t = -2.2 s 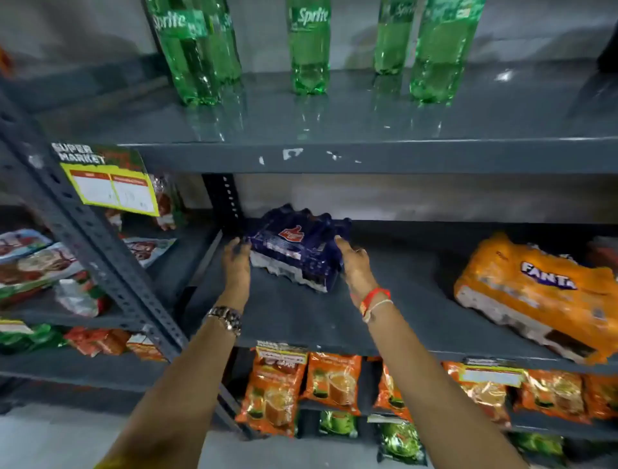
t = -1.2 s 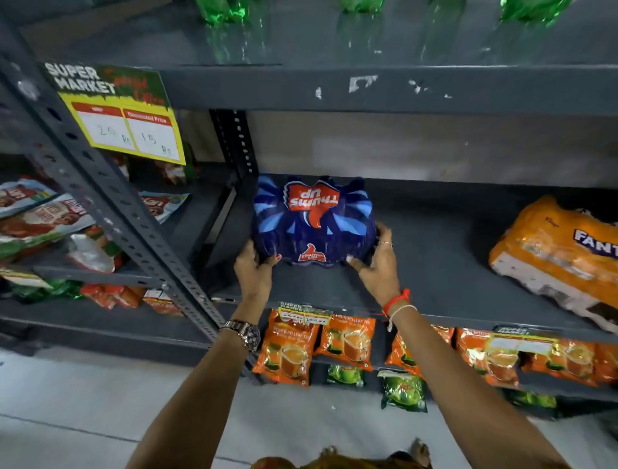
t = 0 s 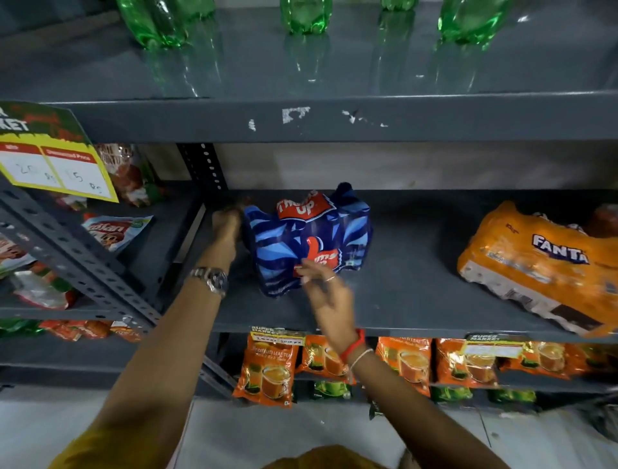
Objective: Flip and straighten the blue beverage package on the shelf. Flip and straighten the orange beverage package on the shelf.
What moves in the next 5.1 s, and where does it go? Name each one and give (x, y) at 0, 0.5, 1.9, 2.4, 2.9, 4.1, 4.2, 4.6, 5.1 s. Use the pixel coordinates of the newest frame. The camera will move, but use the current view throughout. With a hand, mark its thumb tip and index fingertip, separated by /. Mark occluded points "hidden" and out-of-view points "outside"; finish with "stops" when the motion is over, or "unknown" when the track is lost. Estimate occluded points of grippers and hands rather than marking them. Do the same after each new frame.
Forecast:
blue Thums Up bottle pack: (307, 239) (306, 240) (307, 261) stops
orange Fanta bottle pack: (547, 269) (547, 269) hidden (532, 260) (526, 250) (540, 252) (534, 249) (521, 247) (530, 258)
left hand: (250, 206)/(251, 212) (241, 217)/(274, 225) unknown
right hand: (305, 280)/(301, 264) (365, 215)/(339, 229) unknown

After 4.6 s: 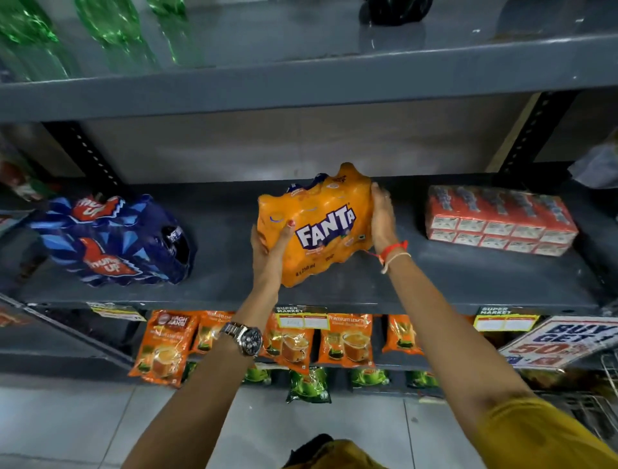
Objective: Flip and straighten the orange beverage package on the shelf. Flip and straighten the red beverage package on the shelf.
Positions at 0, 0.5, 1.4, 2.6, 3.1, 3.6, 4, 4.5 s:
orange Fanta bottle pack: (317, 224) (313, 234) (301, 241) stops
red Maaza juice carton pack: (499, 219) (499, 219) (484, 218) (482, 233) (514, 231) (525, 233) (504, 235) (516, 250)
left hand: (290, 225)/(261, 220) (272, 220)/(263, 213) (469, 251)/(440, 215) (455, 259)/(421, 245) (530, 216)/(477, 217) (492, 213)/(472, 195) (479, 234)/(455, 232) (472, 245)/(458, 236)
right hand: (368, 180)/(366, 189) (370, 233)/(370, 225) (540, 210)/(580, 209) (574, 218)/(554, 212) unknown

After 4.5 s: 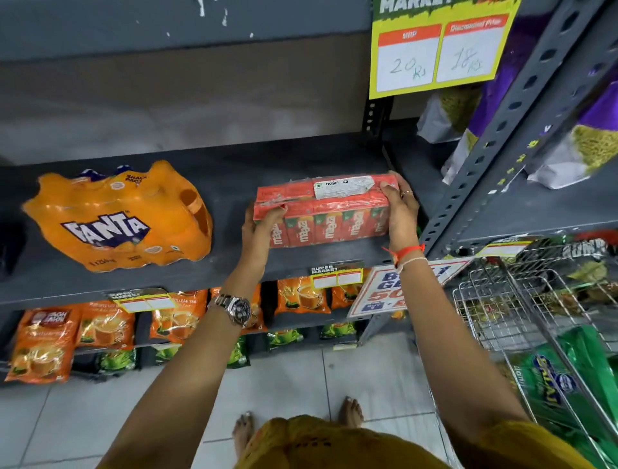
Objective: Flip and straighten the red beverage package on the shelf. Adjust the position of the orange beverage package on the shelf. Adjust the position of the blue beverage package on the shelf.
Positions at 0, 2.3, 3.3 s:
blue Thums Up bottle pack: (9, 248) (9, 248) (67, 227)
red Maaza juice carton pack: (326, 209) (270, 233) hidden
left hand: (284, 208)/(276, 201) outside/(27, 238) outside
right hand: (382, 186)/(386, 175) (173, 255)/(168, 257) outside

